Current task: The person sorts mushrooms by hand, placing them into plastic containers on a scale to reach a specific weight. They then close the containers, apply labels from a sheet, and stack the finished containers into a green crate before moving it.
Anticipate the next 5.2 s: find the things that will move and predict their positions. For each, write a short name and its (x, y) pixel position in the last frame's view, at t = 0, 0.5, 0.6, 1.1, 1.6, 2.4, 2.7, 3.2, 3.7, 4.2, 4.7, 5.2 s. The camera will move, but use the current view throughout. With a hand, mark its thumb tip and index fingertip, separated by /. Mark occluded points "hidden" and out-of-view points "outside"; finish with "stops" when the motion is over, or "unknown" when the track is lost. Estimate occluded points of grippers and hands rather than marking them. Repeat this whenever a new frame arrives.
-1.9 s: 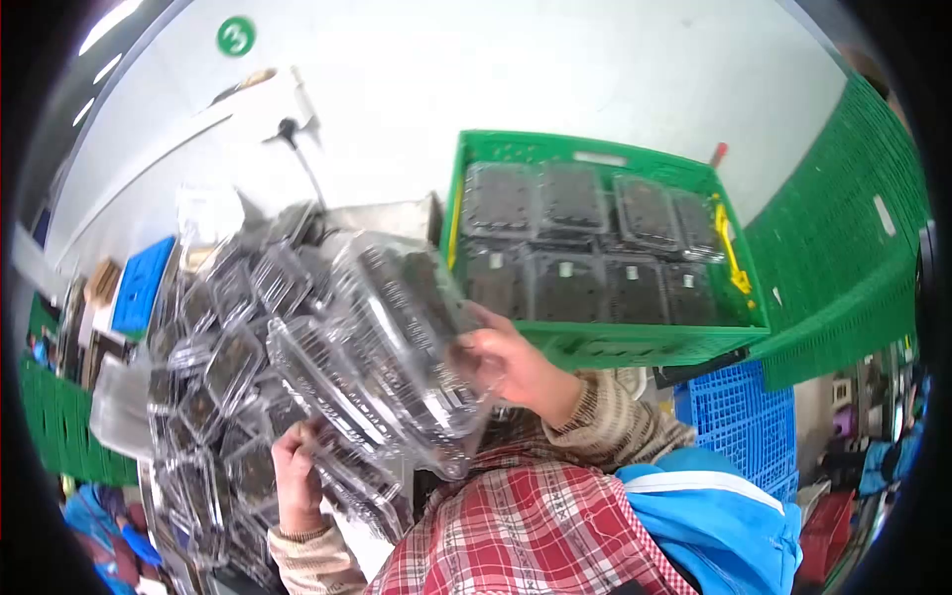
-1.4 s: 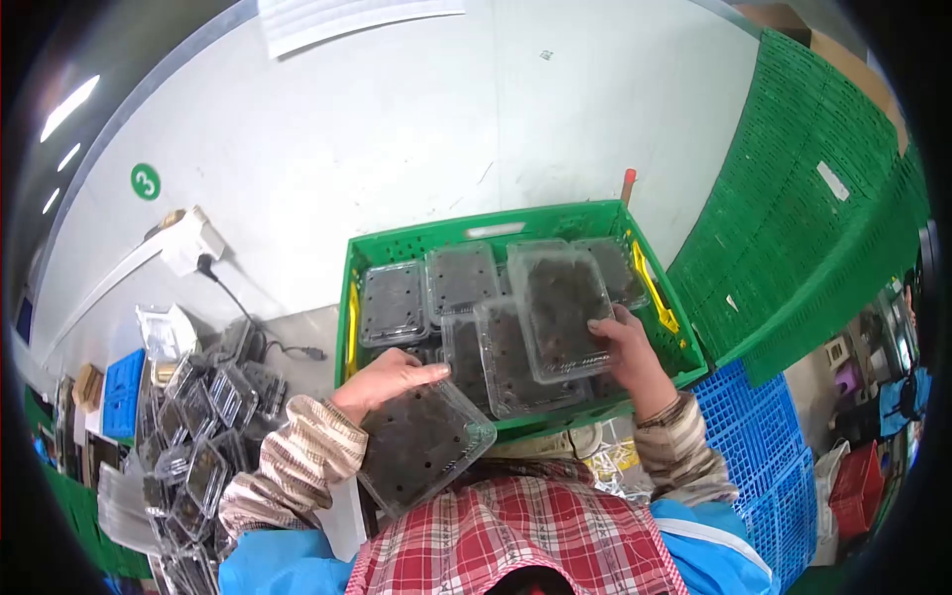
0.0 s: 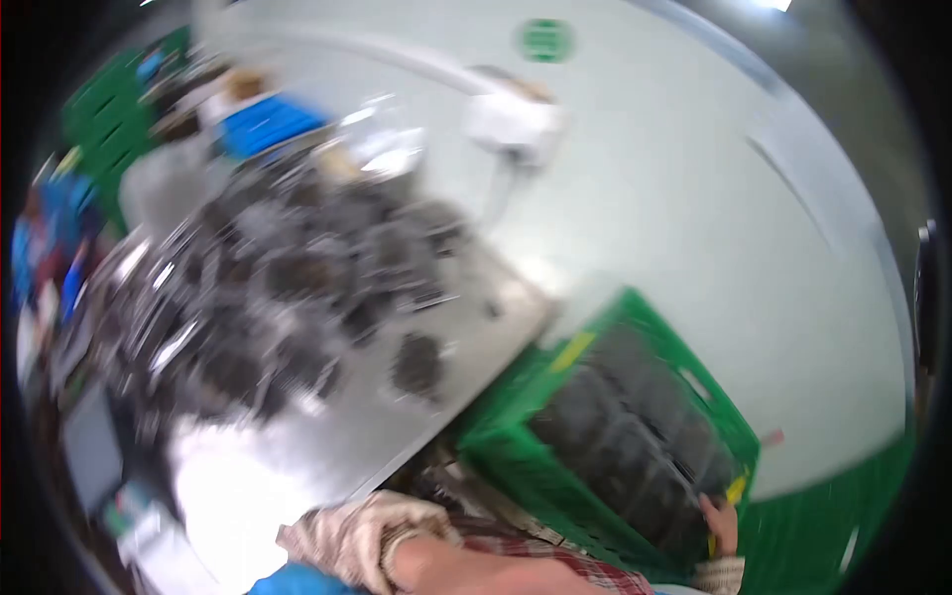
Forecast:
sheet of sticker labels: (167, 553) (167, 553) (159, 565) (134, 517) (361, 483) (451, 546) (472, 528) (464, 521) (498, 532) (575, 541) (604, 507) (596, 497)
left hand: outside (200, 538)/(186, 530) (175, 551)/(150, 537) (126, 516)/(121, 502) (211, 416)/(256, 412) (408, 472)/(404, 465) (407, 484)/(409, 467) (416, 466)/(409, 462) (413, 525)/(397, 504) (544, 512)/(510, 492) (580, 439)/(576, 424) (557, 399)/(555, 388)
right hand: (700, 499)/(709, 497) (599, 415)/(630, 389) (543, 394)/(563, 363) (203, 477)/(184, 402) (500, 440)/(514, 387) (484, 509)/(491, 451) (481, 489)/(478, 466) (477, 477)/(487, 470) (585, 396)/(595, 394) (642, 447)/(655, 429) (694, 486)/(707, 453) (662, 504)/(671, 485)

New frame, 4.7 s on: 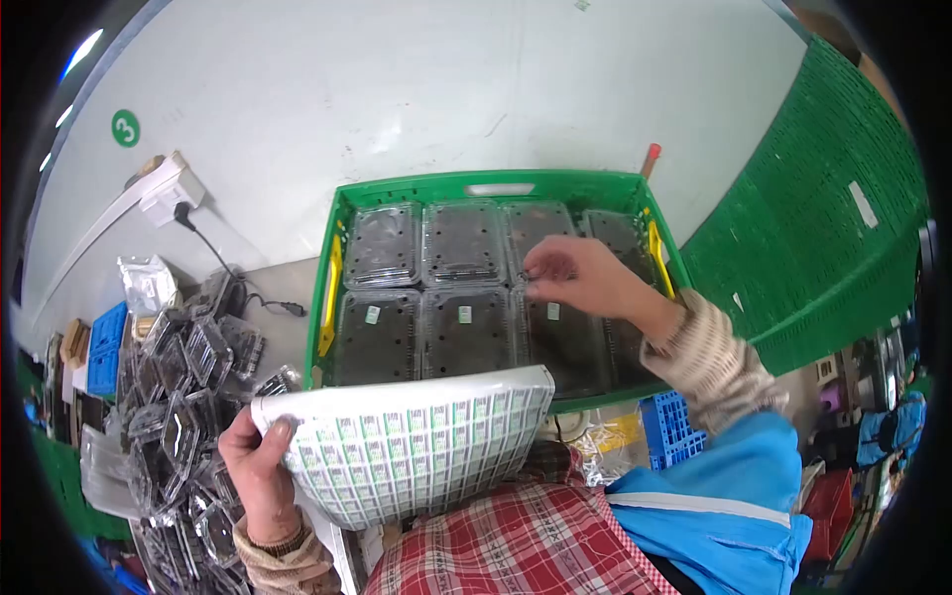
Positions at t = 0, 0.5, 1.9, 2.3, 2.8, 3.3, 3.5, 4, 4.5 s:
sheet of sticker labels: (405, 443) (369, 452) (499, 435) (456, 414) (456, 393) (433, 384) (420, 385) (348, 396) (334, 406)
left hand: (282, 424)/(284, 407) (254, 402)/(260, 388) (334, 373)/(338, 378) (321, 367)/(325, 374) (317, 374)/(318, 383) (307, 394)/(305, 405) (298, 403)/(298, 410) (274, 417)/(270, 409) (277, 419)/(277, 428)
right hand: (541, 319)/(526, 270) (495, 381)/(488, 352) (532, 402)/(530, 393) (638, 311)/(641, 307) (615, 230)/(607, 213) (528, 212)/(510, 200) (485, 211)/(464, 195) (398, 374)/(370, 349) (366, 380)/(352, 367)

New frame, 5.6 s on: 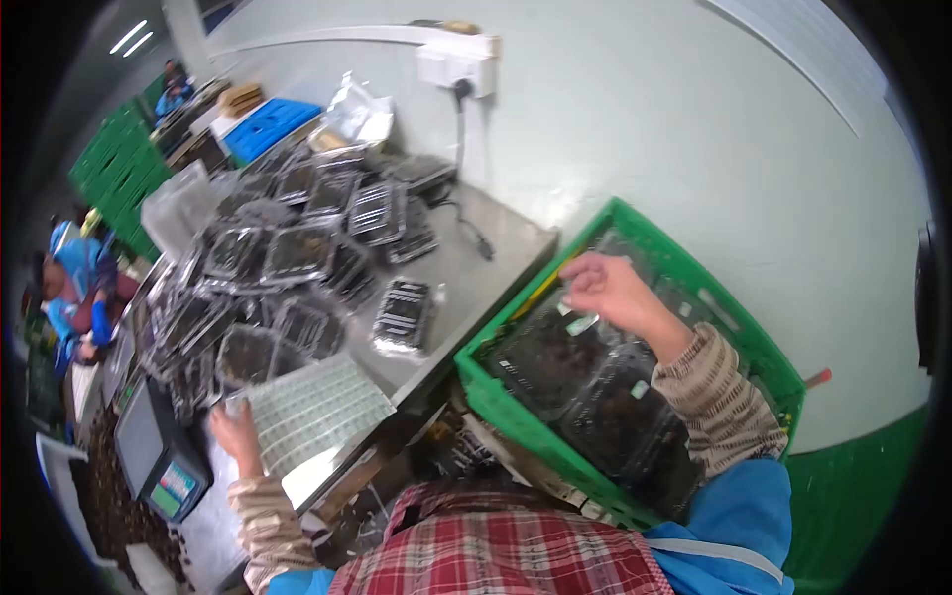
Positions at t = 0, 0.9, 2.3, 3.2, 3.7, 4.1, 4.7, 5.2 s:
left hand: (240, 399)/(224, 396) (440, 379)/(434, 356) unknown
right hand: (565, 299)/(564, 281) (394, 429)/(399, 371) unknown

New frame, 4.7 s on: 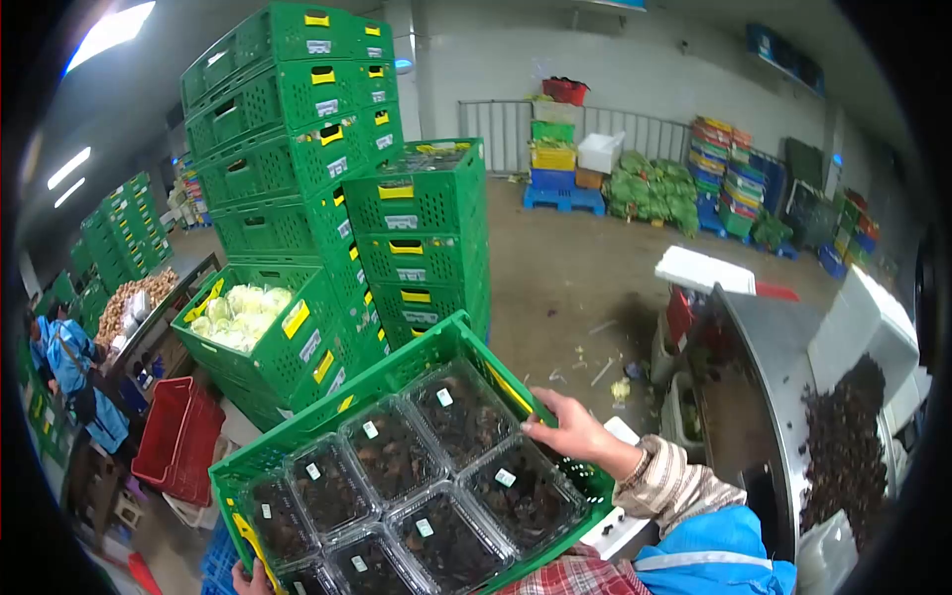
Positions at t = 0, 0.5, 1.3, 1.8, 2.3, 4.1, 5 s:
green plastic crate: (409, 483) (393, 398) (443, 170) (444, 142) (448, 138) hidden hidden
left hand: (261, 571)/(253, 561) (242, 513)/(250, 516) (278, 145)/(267, 154) (320, 98)/(308, 117) (386, 100)/(365, 98) (524, 364)/(529, 378) (615, 515)/(614, 515)
right hand: (528, 431)/(534, 392) (492, 334)/(485, 317) (508, 93)/(500, 91) (488, 91)/(480, 91) (445, 97)/(439, 98) (473, 182)/(460, 179) (578, 580)/outside

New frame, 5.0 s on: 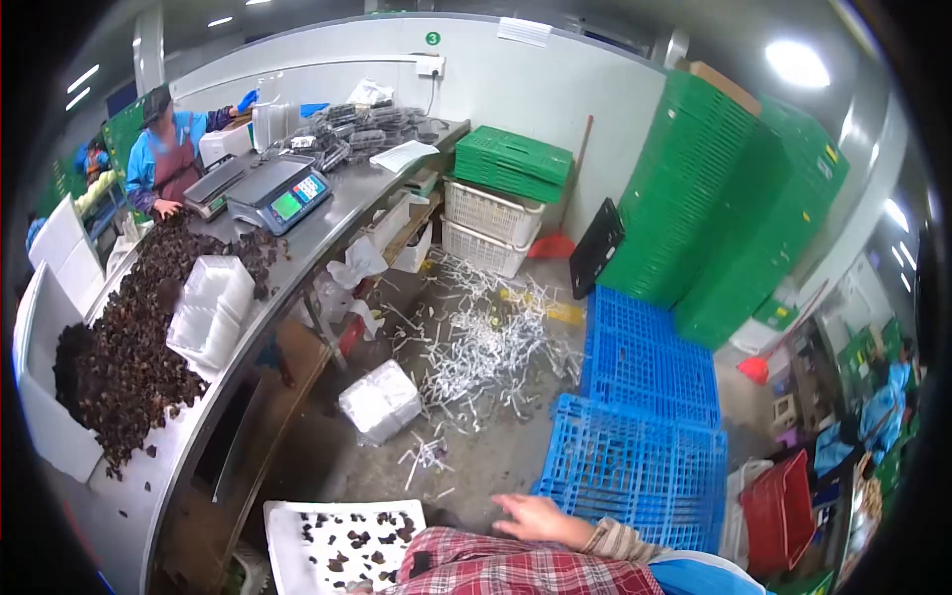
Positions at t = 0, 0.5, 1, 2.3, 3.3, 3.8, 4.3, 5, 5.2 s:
white paper slip: hidden hidden hidden (503, 133) (503, 133) (504, 134) (506, 119) (521, 119) (514, 144)
left hand: (389, 557)/(388, 557) (411, 403)/(411, 404) (408, 312)/(407, 315) (519, 154)/(512, 152) (496, 164)/(497, 164) stops
right hand: (496, 525)/(494, 498) (520, 378)/(519, 370) (478, 219)/(477, 221) (520, 115)/(525, 113) (517, 148)/(518, 148) (492, 140)/(495, 139) (522, 121)/(523, 121) (526, 123)/(526, 121) (517, 147)/(518, 146)

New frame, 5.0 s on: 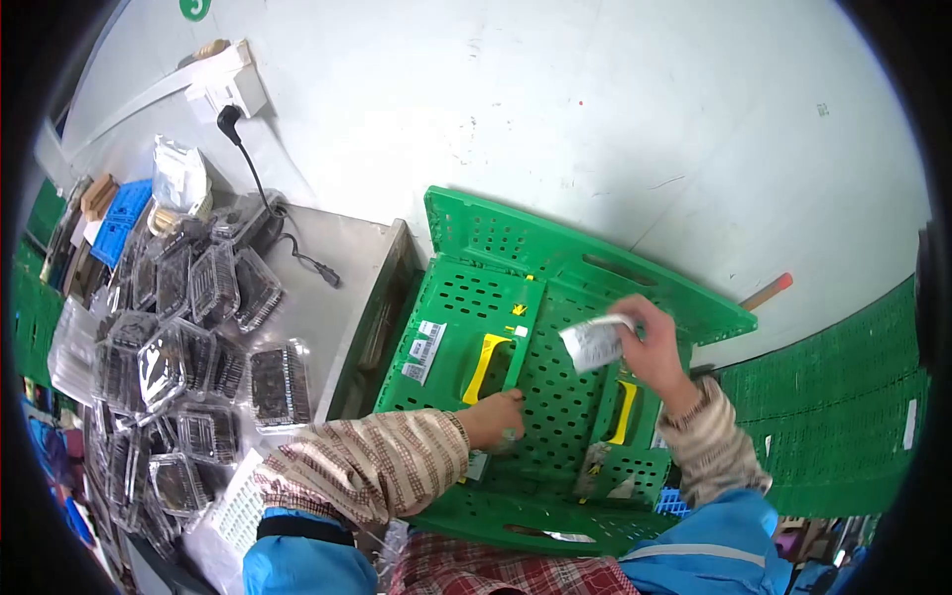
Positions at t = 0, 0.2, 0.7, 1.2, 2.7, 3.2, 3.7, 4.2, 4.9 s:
sheet of sticker labels: (238, 506) (238, 506) (238, 506) (238, 506) (238, 506) (238, 506) (239, 528) outside outside
green folding plastic crate: (550, 379) (556, 381) (533, 368) (532, 374) (542, 359) (518, 402) (465, 366) stops
white paper slip: (593, 342) (550, 384) (551, 381) (571, 413) (518, 389) stops
clear plastic mushroom container: (178, 485) (178, 485) (178, 485) (178, 485) (178, 485) (178, 485) (178, 485) (178, 485) (182, 453)
left hand: (501, 443)/(495, 437) (499, 442)/(493, 437) (413, 400)/(401, 393) (410, 354)/(402, 335) (417, 345)/(404, 340) (359, 443)/(337, 412) (248, 508)/(222, 494) (209, 557)/(205, 559) (196, 528)/(193, 528)
right hand: (607, 330)/(605, 316) (559, 376)/(562, 354) (554, 390)/(563, 358) (577, 428)/(573, 402) (588, 466)/(605, 457) (604, 498)/(603, 487) (279, 457)/(280, 431) (207, 443)/(201, 408) (193, 461)/(182, 421)

